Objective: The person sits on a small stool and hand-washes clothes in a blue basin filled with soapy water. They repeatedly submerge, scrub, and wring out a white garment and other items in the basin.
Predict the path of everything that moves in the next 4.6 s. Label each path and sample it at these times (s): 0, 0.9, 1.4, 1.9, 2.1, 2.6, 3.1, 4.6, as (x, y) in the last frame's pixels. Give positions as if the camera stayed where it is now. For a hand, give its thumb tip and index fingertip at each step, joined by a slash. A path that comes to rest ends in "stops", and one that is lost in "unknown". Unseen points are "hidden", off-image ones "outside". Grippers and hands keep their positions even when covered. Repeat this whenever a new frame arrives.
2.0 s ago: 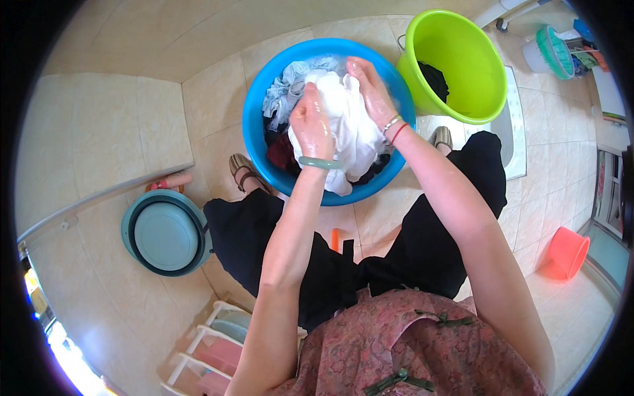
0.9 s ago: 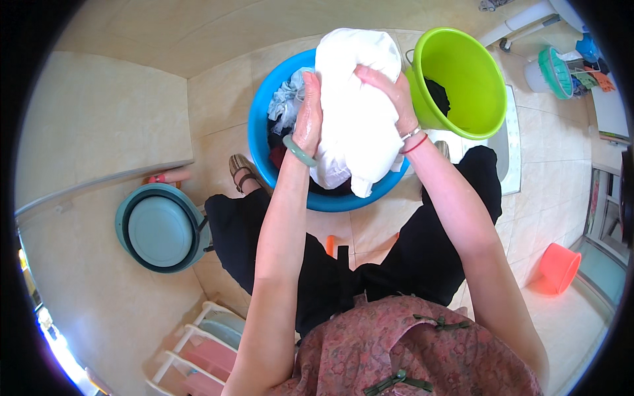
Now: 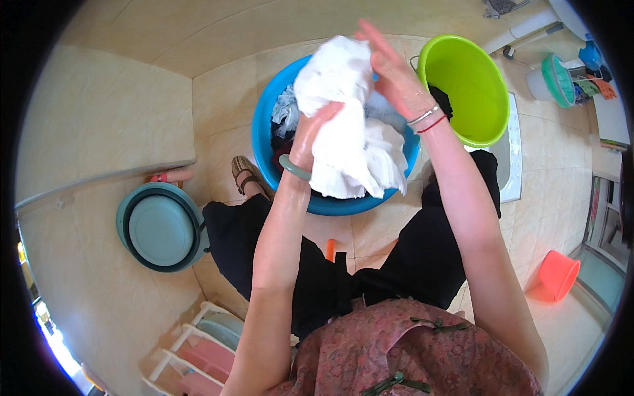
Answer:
white garment: (347, 124) (345, 138) (356, 138) (356, 136) (351, 139) (348, 141) (336, 126) (360, 111)
left hand: (343, 107)/(341, 87) (374, 133)/(354, 112) (349, 142)/(352, 121) (375, 145)/(363, 112) (377, 143)/(361, 111) (376, 140)/(355, 117) (357, 119)/(333, 99) (304, 102)/(343, 97)
right hand: (370, 55)/(359, 29) (339, 90)/(351, 69) (380, 71)/(349, 45) (340, 85)/(331, 75) (335, 86)/(337, 78) (333, 85)/(341, 85) (367, 89)/(371, 75) (358, 151)/(373, 98)

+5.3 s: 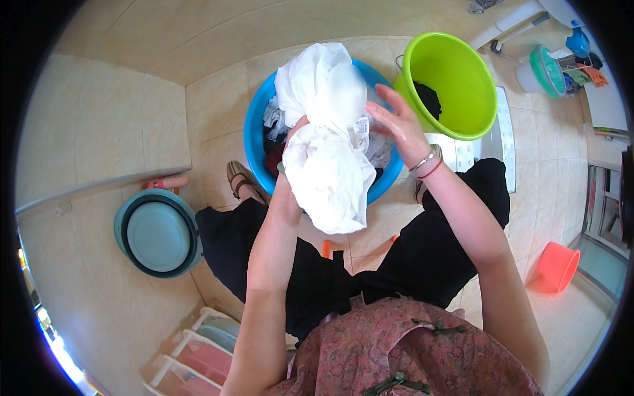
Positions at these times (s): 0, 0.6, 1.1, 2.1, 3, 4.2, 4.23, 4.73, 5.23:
white garment: (325, 137) (343, 142) (348, 145) (345, 156) (353, 159) (355, 166) (355, 166) (356, 170) (359, 169)
left hand: (319, 124)/(329, 111) (334, 120)/(352, 116) (331, 118)/(338, 111) (340, 110)/(356, 110) (352, 110)/(365, 108) (353, 128)/(363, 122) (354, 129)/(365, 123) (359, 144)/(369, 131) (364, 136)/(368, 126)
right hand: (369, 112)/(371, 91) (358, 115)/(360, 78) (355, 114)/(353, 91) (360, 130)/(356, 119) (373, 75)/(363, 68) (377, 82)/(361, 64) (380, 82)/(360, 67) (353, 103)/(349, 92) (353, 98)/(355, 88)

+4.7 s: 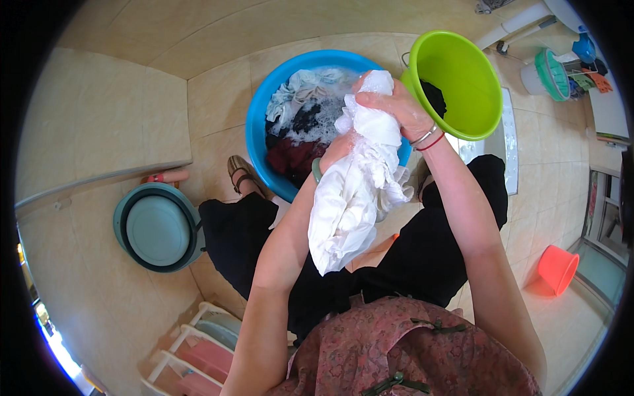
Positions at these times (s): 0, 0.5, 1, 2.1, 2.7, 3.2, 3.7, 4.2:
white garment: (361, 168) (364, 167) (362, 167) (359, 178) (358, 183) (364, 184) (357, 183) (357, 177)
left hand: (364, 141)/(374, 129) (369, 133)/(373, 123) (360, 107)/(379, 117) (395, 145)/(391, 131) (378, 151)/(371, 141) (378, 132)/(400, 142) (366, 126)/(390, 136) (392, 145)/(386, 122)
right hand: (360, 99)/(356, 88) (359, 95)/(361, 84) (377, 71)/(369, 51) (351, 96)/(340, 94) (345, 109)/(344, 102) (386, 56)/(335, 60) (338, 103)/(325, 92) (333, 88)/(339, 108)

